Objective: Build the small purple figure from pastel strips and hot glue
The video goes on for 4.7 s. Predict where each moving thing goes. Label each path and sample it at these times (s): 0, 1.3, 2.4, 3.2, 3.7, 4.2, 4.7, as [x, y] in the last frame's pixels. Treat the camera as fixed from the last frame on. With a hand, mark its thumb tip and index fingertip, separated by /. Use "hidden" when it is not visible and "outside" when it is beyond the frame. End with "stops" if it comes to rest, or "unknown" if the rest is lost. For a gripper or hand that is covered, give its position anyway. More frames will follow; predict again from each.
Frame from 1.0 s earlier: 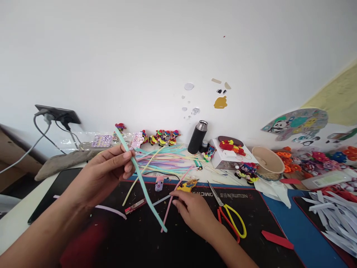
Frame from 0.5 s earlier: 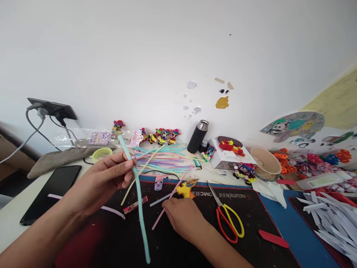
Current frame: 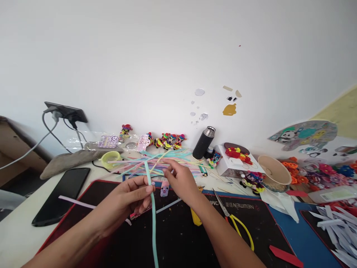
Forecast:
mint green pipe cleaner: [153, 212] [188, 223] [186, 225] [182, 228] [184, 235] [193, 228] [191, 226]
pink pipe cleaner: [152, 168] [139, 163] [139, 163] [139, 163] hidden hidden hidden
small purple figure with pink cap: [165, 188] [165, 188] [170, 182] [176, 183] [181, 191] [177, 188] [177, 188]
left hand: [156, 186]/[152, 193] [153, 183]/[149, 178] [170, 188]/[170, 176] [179, 190]/[177, 177] [185, 202]/[183, 186] [178, 196]/[178, 179] [175, 195]/[178, 178]
right hand: [164, 170]/[161, 161] [188, 195]/[188, 207] [185, 200]/[183, 212] [181, 205]/[179, 216] [184, 201]/[178, 210] [189, 200]/[184, 212] [189, 201]/[183, 212]

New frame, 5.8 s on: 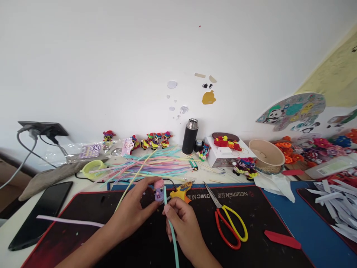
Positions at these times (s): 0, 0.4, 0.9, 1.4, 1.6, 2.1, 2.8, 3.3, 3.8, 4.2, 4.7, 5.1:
mint green pipe cleaner: [173, 233] [175, 237] [173, 240] [173, 243] stops
right hand: [165, 203]/[165, 215] [164, 201]/[167, 215] [166, 206]/[169, 218] [167, 210]/[170, 219] [166, 210]/[169, 219] [166, 210]/[169, 218] [166, 211]/[169, 219] [166, 210]/[166, 218] [165, 208]/[163, 212] [164, 204]/[162, 209] [166, 201]/[164, 210] [166, 201]/[165, 205]

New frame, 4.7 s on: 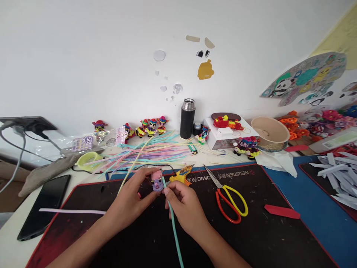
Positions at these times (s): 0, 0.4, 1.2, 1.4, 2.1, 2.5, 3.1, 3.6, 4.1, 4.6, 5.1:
mint green pipe cleaner: [174, 226] [174, 226] [175, 227] [176, 228] [176, 229] [176, 229] [177, 230] stops

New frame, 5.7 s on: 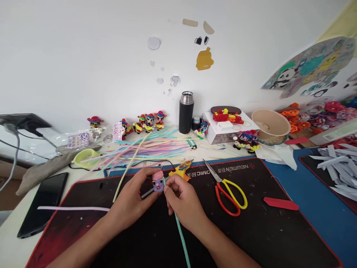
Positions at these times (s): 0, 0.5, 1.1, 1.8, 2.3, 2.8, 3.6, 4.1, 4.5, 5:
small purple figure with pink cap: [158, 182] [156, 181] [146, 183] [136, 192] [124, 198] [92, 195] [130, 187] stops
left hand: [159, 187]/[161, 172] [160, 187]/[161, 173] [161, 187]/[161, 173] [160, 186]/[162, 173] [159, 187]/[161, 172] [148, 179]/[150, 164] [150, 184]/[155, 167] [149, 183]/[154, 167] [147, 180]/[150, 163] [159, 186]/[161, 184]

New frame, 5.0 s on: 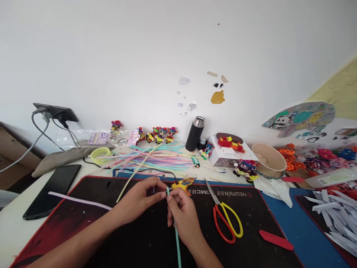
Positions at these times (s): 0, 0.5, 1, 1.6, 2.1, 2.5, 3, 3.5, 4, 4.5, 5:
mint green pipe cleaner: [177, 235] [174, 235] [131, 223] [157, 196] [166, 195] [165, 195] [166, 196] [154, 196] [162, 187] [157, 185] [148, 191]
left hand: [166, 193]/[166, 192] [168, 192]/[165, 196] [163, 181]/[159, 186] [165, 195]/[162, 202] [165, 196]/[162, 204] [164, 196]/[160, 206] [165, 196]/[161, 206] [163, 194]/[160, 204] [161, 185]/[153, 195] [155, 185]/[151, 194] [147, 193]/[142, 201]
right hand: [166, 193]/[167, 200] [164, 194]/[166, 203] [163, 196]/[160, 204] [166, 193]/[166, 202] [169, 191]/[170, 201] [169, 192]/[169, 201] [170, 191]/[168, 196] [169, 191]/[168, 199] [188, 180]/[185, 185] [178, 206]/[182, 195] [184, 209]/[182, 198]

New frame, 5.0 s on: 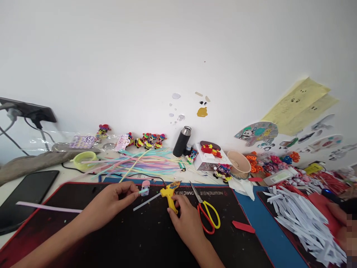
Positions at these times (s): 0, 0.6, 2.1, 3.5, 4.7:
mint green pipe cleaner: [142, 191] [144, 196] [64, 246] [65, 245] [132, 210]
left hand: [142, 193]/[135, 201] [144, 195]/[137, 206] [146, 205]/[142, 215] [143, 208]/[141, 215] [143, 206]/[140, 214]
right hand: [172, 209]/[171, 199] [171, 209]/[168, 209] [157, 209]/[154, 205] [152, 208]/[150, 213] [151, 206]/[148, 211]

